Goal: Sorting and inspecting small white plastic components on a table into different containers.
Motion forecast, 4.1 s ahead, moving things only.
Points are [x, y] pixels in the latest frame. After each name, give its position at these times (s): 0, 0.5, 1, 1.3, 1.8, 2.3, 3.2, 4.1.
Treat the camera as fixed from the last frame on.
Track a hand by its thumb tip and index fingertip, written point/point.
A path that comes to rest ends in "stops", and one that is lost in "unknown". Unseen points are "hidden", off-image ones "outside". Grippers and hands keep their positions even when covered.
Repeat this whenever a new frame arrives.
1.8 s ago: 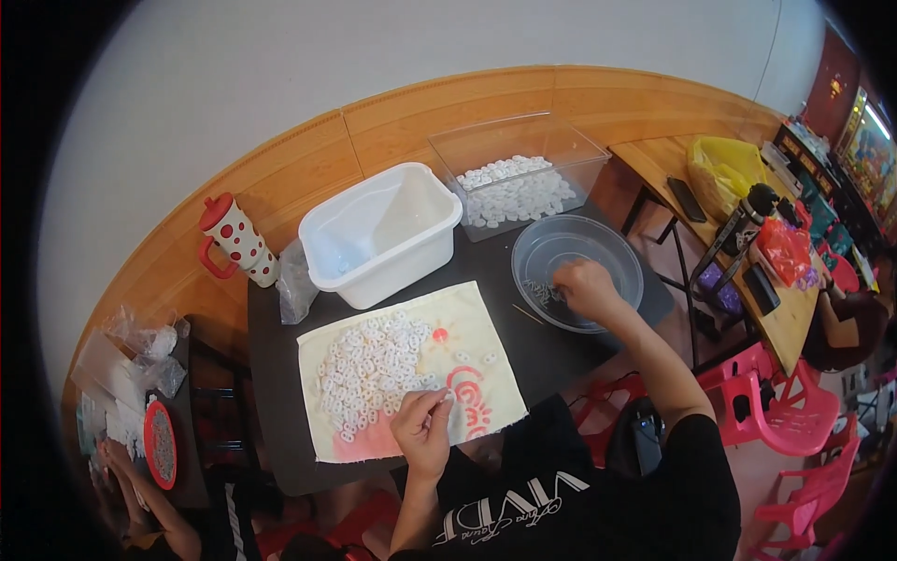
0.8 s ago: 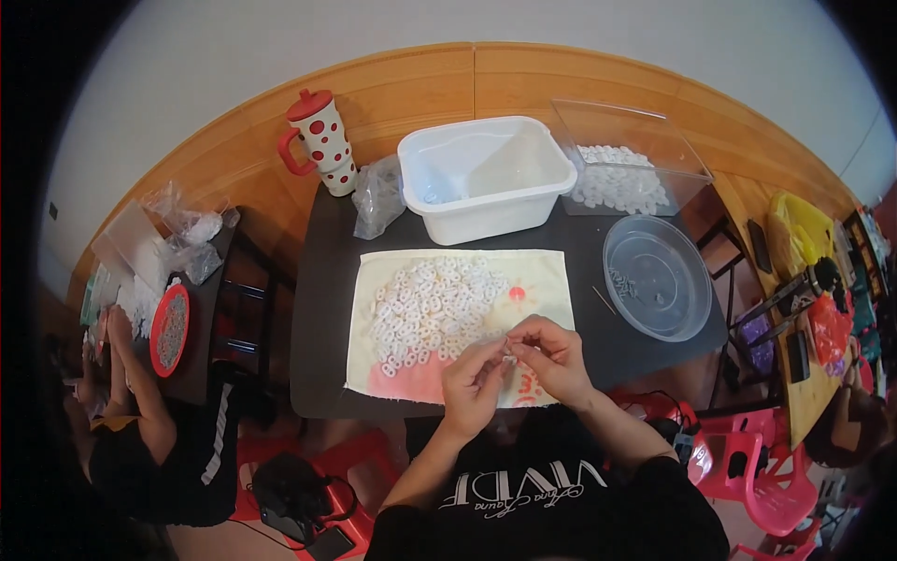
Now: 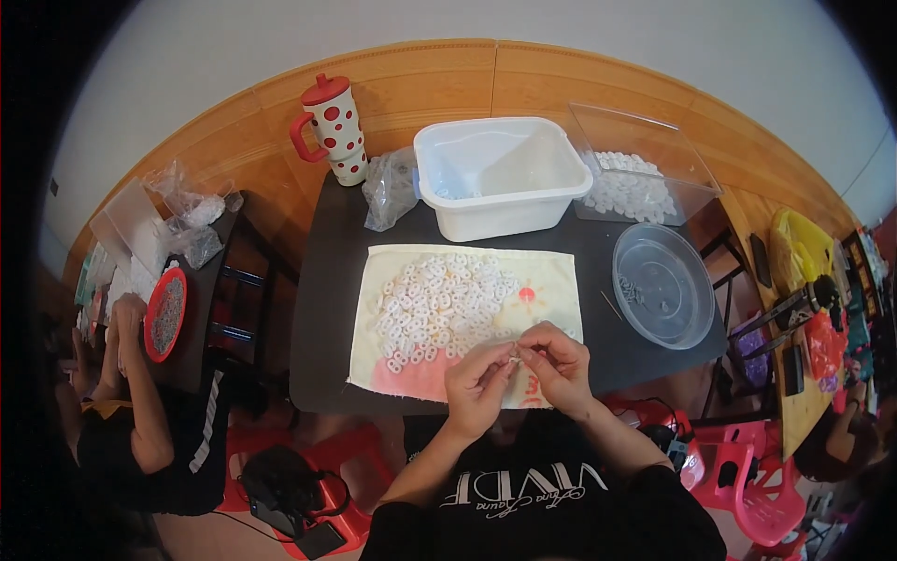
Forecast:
right hand: [521, 355]/[518, 346] [523, 355]/[519, 348] [523, 357]/[518, 351] [528, 354]/[522, 347] [522, 356]/[511, 346] [529, 349]/[523, 338] [537, 340]/[527, 332] [519, 354]/[511, 346]

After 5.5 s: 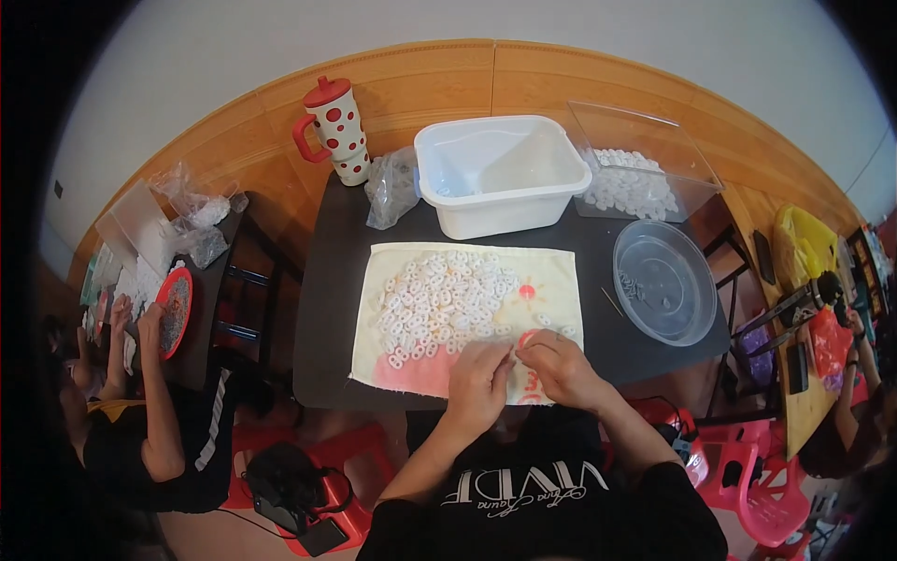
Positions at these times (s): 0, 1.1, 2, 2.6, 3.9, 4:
left hand: [507, 363]/[510, 347] [503, 375]/[507, 369] [510, 370]/[514, 362] [505, 365]/[505, 356] [504, 361]/[507, 348] [502, 359]/[506, 347]
right hand: [533, 365]/[521, 353] [530, 380]/[519, 368] [526, 326]/[522, 318] [521, 361]/[521, 352] [627, 304]/[625, 295] [645, 289]/[644, 281]

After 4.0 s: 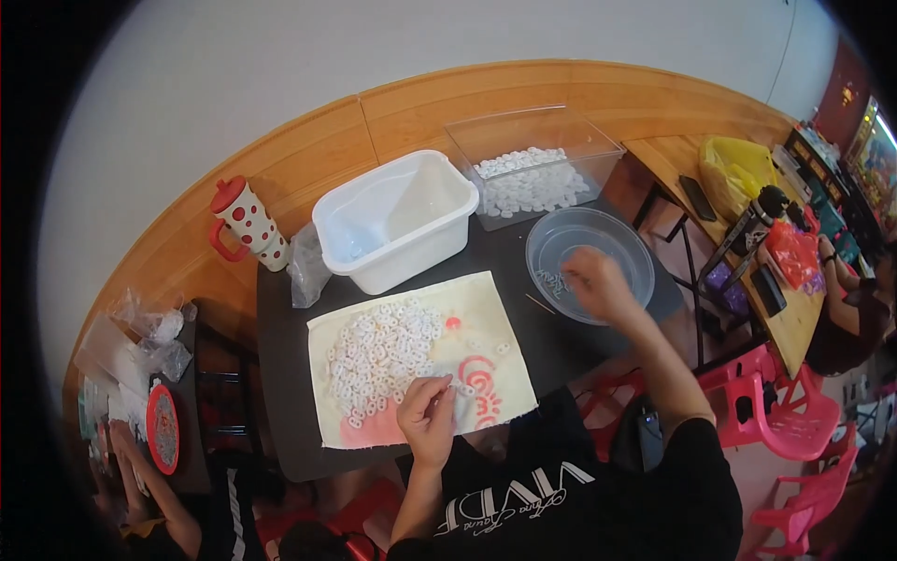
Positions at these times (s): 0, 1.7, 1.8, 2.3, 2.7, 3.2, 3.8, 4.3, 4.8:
small white plastic component: [451, 387] [464, 384] [465, 384] [466, 384] [467, 388] [454, 378] [455, 379] [465, 383] [470, 385]
left hand: [451, 390]/[450, 378] [466, 391]/[456, 367] [467, 391]/[456, 367] [467, 393]/[457, 365] [467, 396]/[457, 369] [451, 390]/[438, 372] [452, 390]/[440, 372] [458, 390]/[449, 369] [469, 394]/[462, 368]
right hand: [571, 280]/[567, 272] [477, 382]/[468, 376] [479, 383]/[470, 377] [477, 382]/[473, 377] [479, 387]/[474, 380] [490, 381]/[481, 375] [495, 381]/[488, 378] [494, 383]/[481, 377] [474, 375]/[468, 370]

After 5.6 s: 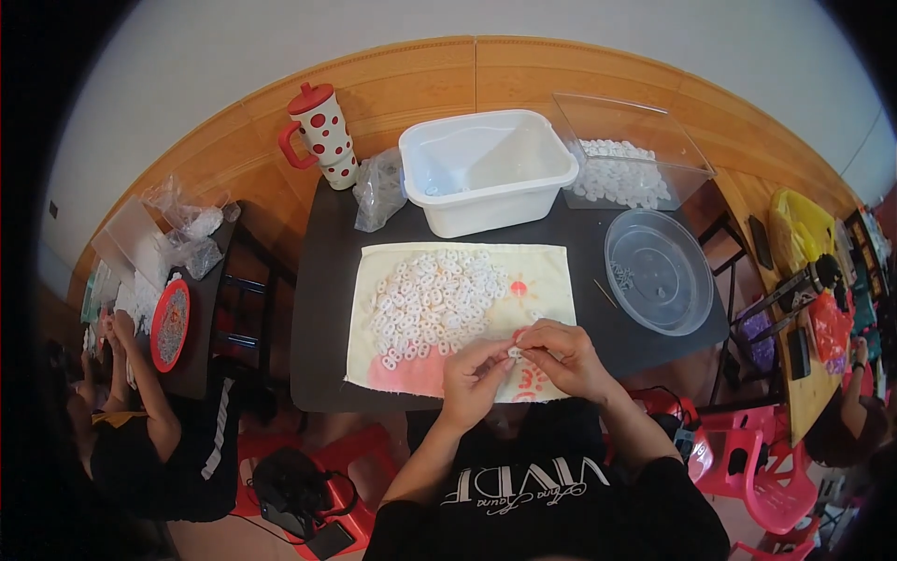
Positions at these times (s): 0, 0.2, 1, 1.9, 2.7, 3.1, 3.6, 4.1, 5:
small white plastic component: hidden hidden hidden hidden hidden hidden hidden [501, 351] [516, 326]
left hand: [508, 363]/[513, 342] [507, 360]/[512, 342] [507, 361]/[512, 348] [506, 372]/[512, 365] [504, 379]/[511, 364] [508, 370]/[512, 351] [480, 355]/[483, 340] [491, 358]/[493, 343] [500, 354]/[500, 333]
right hand: [527, 354]/[522, 346] [527, 356]/[523, 346] [530, 358]/[525, 353] [532, 373]/[526, 368] [529, 379]/[524, 373] [637, 186]/[640, 184] [516, 343]/[511, 328] [517, 356]/[514, 346] [525, 325]/[520, 324]

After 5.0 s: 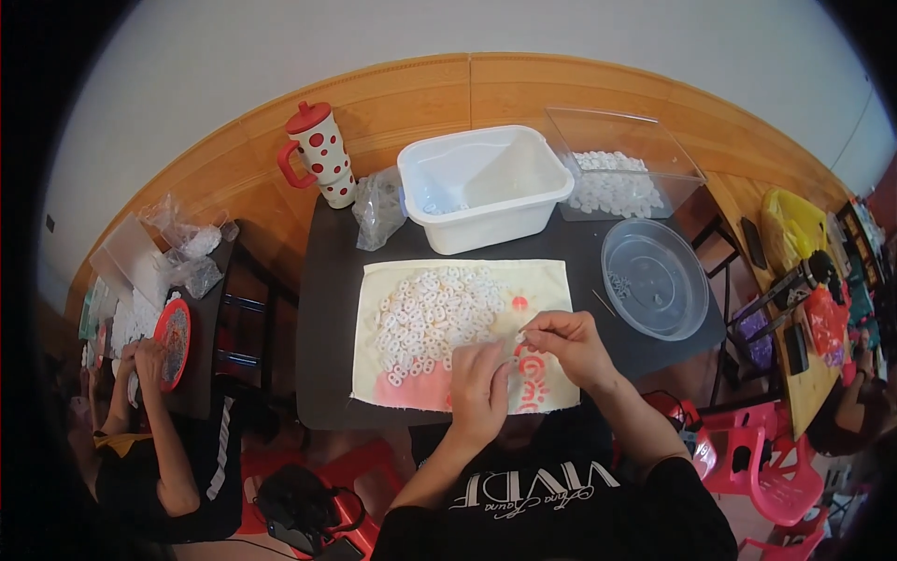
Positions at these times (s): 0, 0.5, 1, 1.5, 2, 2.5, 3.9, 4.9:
small white plastic component: [520, 338] [512, 356] [519, 360] stops
left hand: [506, 366]/[505, 346] [507, 360]/[510, 353] [511, 364]/[515, 354] [512, 365]/[515, 355] [518, 366]/[521, 355] [515, 368]/[518, 354] [515, 366]/[518, 351] [516, 367]/[518, 345]
right hand: [529, 337]/[524, 336] [608, 306]/[607, 304] [629, 286]/[625, 279] [645, 281]/[647, 279] [645, 272]/[645, 277] [626, 276]/[626, 276] [629, 291]/[622, 287] [531, 355]/[528, 355]

